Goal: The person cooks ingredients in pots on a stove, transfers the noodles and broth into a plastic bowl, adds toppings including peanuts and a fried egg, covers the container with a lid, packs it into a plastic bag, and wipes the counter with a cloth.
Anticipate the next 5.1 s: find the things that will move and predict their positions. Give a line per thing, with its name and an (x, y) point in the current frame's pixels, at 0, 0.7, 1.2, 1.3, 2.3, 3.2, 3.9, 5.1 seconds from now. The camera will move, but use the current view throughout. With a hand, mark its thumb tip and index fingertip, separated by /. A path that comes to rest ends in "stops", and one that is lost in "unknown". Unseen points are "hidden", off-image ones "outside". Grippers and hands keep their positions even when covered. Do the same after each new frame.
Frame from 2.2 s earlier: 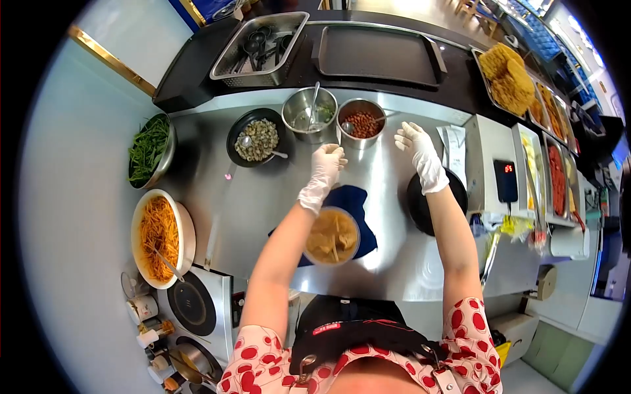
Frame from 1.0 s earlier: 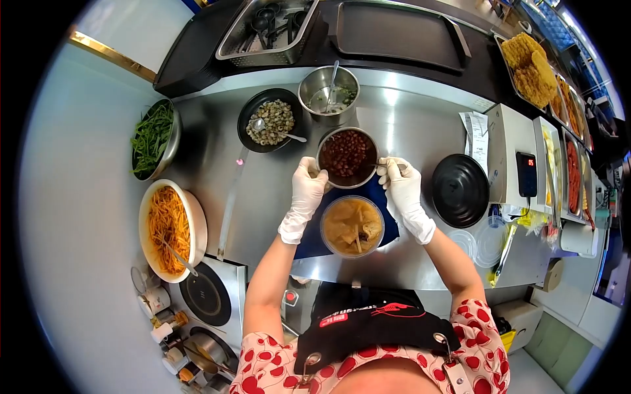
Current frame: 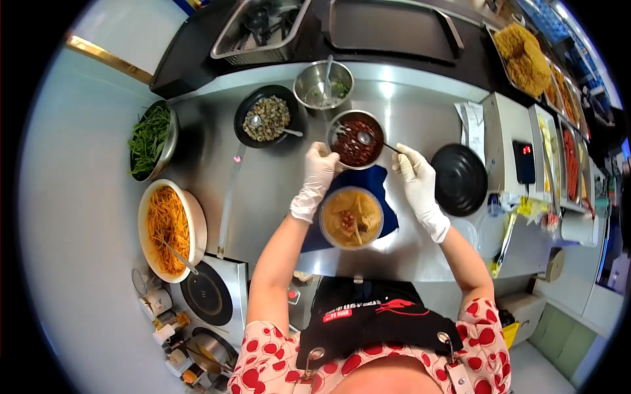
steel pot of peanuts: (356, 139) (372, 115) stops
metal peanut spoon: (380, 144) (379, 112) stops
black bowl of snail meat: (266, 116) (265, 116) (268, 125) (269, 128) (281, 137) (286, 139) (276, 127) (275, 127)
metal snail spoon: (274, 127) (268, 123) (281, 114) (286, 126) (307, 136) (313, 135) (360, 215) (298, 133)
left hand: (337, 153)/(333, 150) (256, 144)/(264, 144) (260, 152)/(261, 147) (261, 154)/(262, 149) (268, 164)/(270, 158) (272, 167)/(274, 162) (264, 154)/(267, 154) (306, 260)/(308, 261)
right hand: (400, 160)/(399, 148) (284, 124)/(286, 124) (290, 122)/(284, 115) (293, 129)/(287, 122) (329, 125)/(323, 128) (334, 128)/(328, 130) (389, 226)/(380, 220) (445, 258)/(446, 255)

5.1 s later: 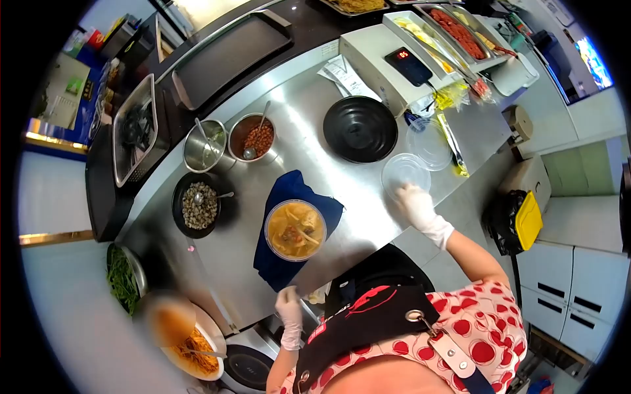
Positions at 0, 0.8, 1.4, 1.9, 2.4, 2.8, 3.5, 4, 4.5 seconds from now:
clear plastic lid: (406, 177) (301, 236) (283, 236) (283, 233) (279, 234) (280, 232) (286, 233) (290, 235) (292, 236)
left hand: (291, 287)/(295, 287) (285, 256)/(287, 252) (274, 252)/(272, 254) (276, 249)/(280, 248) (265, 224)/(267, 224) (267, 237)/(266, 237) (287, 258)/(290, 259) stops
right hand: (398, 199)/(398, 196) (322, 203)/(323, 206) (306, 205)/(310, 207) (306, 205)/(307, 206) (283, 202)/(286, 201) (298, 203)/(304, 200) (315, 213)/(321, 211) stops

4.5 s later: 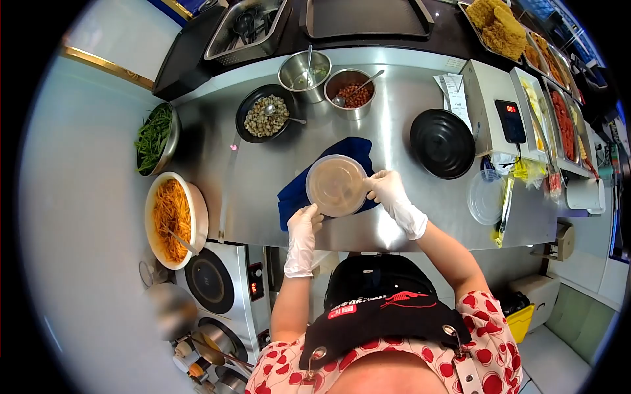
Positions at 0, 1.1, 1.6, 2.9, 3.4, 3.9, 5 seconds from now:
clear plastic lid: (337, 185) (299, 184) (256, 153) (348, 109) (282, 168) (250, 237) (272, 199)
metal tongs: (541, 135) (541, 135) (537, 127) (562, 163) (514, 151) (394, 176) (543, 135)
fried egg: hidden hidden (541, 137) (548, 137) (474, 130) (340, 187) (335, 190)
left hand: (314, 203)/(314, 206) (285, 197)/(281, 191) (245, 177)/(244, 172) (344, 131)/(331, 128) (276, 201)/(273, 195) (245, 264)/(245, 257) (260, 231)/(260, 221)
right hand: (365, 182)/(368, 184) (317, 165)/(321, 164) (544, 147)/(557, 149) (584, 182)/(581, 185) (554, 179)/(546, 172) (441, 196)/(436, 187) (551, 175)/(558, 173)

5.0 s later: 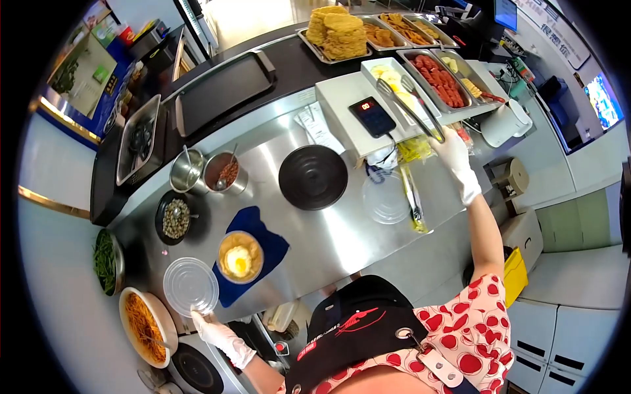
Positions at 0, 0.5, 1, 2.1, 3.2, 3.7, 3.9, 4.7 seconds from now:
clear plastic lid: (190, 287) (196, 288) (222, 263) (240, 257) (236, 256) (235, 256) (236, 256) (241, 256)
left hand: (190, 313)/(191, 306) (203, 314)/(200, 308) (230, 285)/(223, 270) (226, 272)/(229, 270) (222, 239)/(226, 242) (220, 238)/(224, 241) (216, 261)/(222, 262) (238, 282)/(242, 280)
right hand: (428, 140)/(438, 132) (403, 116)/(414, 102) (225, 230)/(229, 229) (244, 232)/(246, 234) (232, 233)/(234, 234) (233, 232)/(236, 233) (242, 235)/(245, 236) (259, 255)/(262, 254)

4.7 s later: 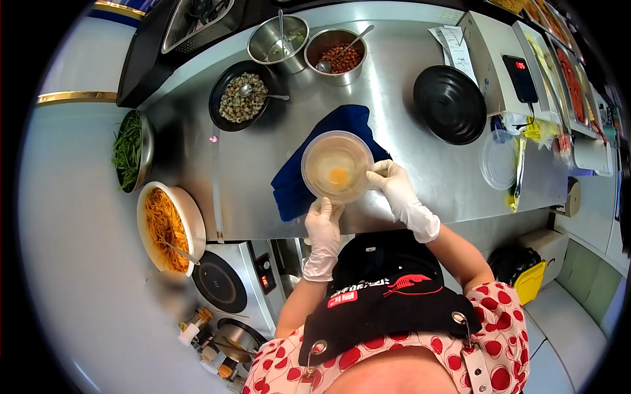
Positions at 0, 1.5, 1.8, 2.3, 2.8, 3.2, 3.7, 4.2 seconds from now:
white printed plastic bag: hidden hidden hidden hidden (487, 205) (481, 238) (469, 269) (486, 250)
left hand: (323, 198)/(327, 196) (332, 199)/(333, 198) (309, 190)/(299, 187) (375, 164)/(355, 138) (465, 245)/(475, 235) (485, 242)/(487, 238) (480, 243)/(470, 249) (497, 250)/(494, 243)
right hand: (368, 172)/(371, 172) (369, 172)/(365, 178) (376, 173)/(373, 180) (474, 224)/(472, 224) (488, 208)/(487, 208) (481, 255)/(480, 252) (459, 304)/(460, 296) (497, 242)/(500, 232)

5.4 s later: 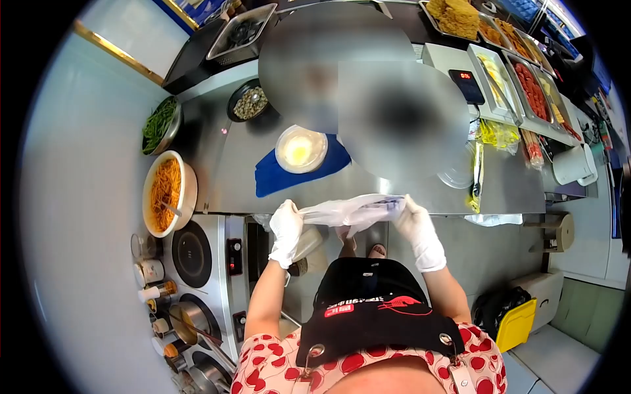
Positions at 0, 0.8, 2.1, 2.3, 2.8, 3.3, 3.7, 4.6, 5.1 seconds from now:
clear plastic lid: (301, 149) (301, 149) (301, 149) (301, 149) (299, 148) (282, 146) (220, 149) (230, 158) (199, 139)
fried egg: (299, 152) (299, 152) (299, 152) (299, 152) (298, 151) (282, 149) (220, 152) (229, 161) (198, 141)
plastic bowl of noodle soup: (302, 150) (302, 150) (302, 150) (302, 150) (302, 150) (285, 147) (222, 150) (231, 159) (200, 139)
white printed plastic bag: (352, 211) (281, 223) (230, 165) (239, 168) (233, 160) (233, 160) (233, 160) (225, 158) (195, 136)
left hand: (309, 210)/(300, 205) (251, 218)/(232, 201) (236, 171)/(227, 159) (247, 180)/(233, 164) (271, 160)/(269, 158) (262, 162)/(262, 161) (208, 168)/(208, 167) (212, 179)/(217, 182) (176, 149)/(184, 147)
right hand: (403, 194)/(397, 196) (305, 220)/(292, 212) (249, 164)/(230, 156) (246, 161)/(234, 155) (315, 131)/(317, 130) (293, 127)/(296, 126) (229, 128)/(233, 128) (238, 129)/(240, 132) (208, 110)/(210, 115)

